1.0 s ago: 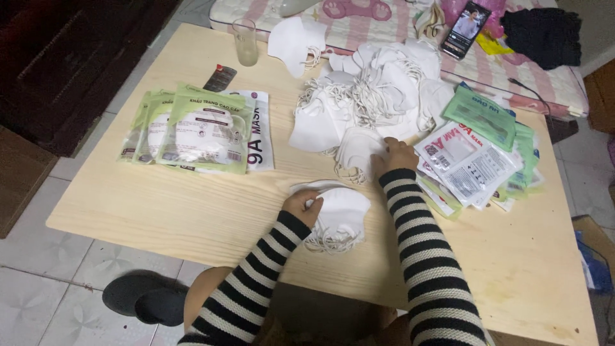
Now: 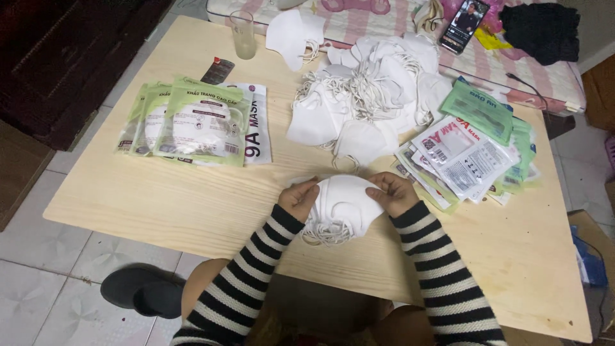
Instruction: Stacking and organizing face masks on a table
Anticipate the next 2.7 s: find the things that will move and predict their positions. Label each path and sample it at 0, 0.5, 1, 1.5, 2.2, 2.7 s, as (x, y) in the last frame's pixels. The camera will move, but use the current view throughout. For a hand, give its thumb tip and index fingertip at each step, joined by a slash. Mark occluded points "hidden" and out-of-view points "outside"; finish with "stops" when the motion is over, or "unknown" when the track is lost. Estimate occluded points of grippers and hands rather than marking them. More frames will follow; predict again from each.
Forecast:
thick stack of white face masks: (333, 211) (333, 212) (332, 211) (328, 210) (325, 212) (350, 166)
thin bunch of white face masks: (350, 202) (343, 200) (342, 204) (330, 194) (282, 167) (289, 172)
left hand: (317, 187)/(320, 181) (317, 188)/(323, 182) (311, 183)/(320, 192) (304, 180)/(308, 184) (251, 159)/(256, 156) (259, 161)/(263, 159)
right hand: (366, 190)/(367, 180) (367, 181)/(367, 175) (354, 188)/(354, 184) (361, 178)/(361, 177) (323, 208)/(329, 178) (358, 165)/(366, 151)

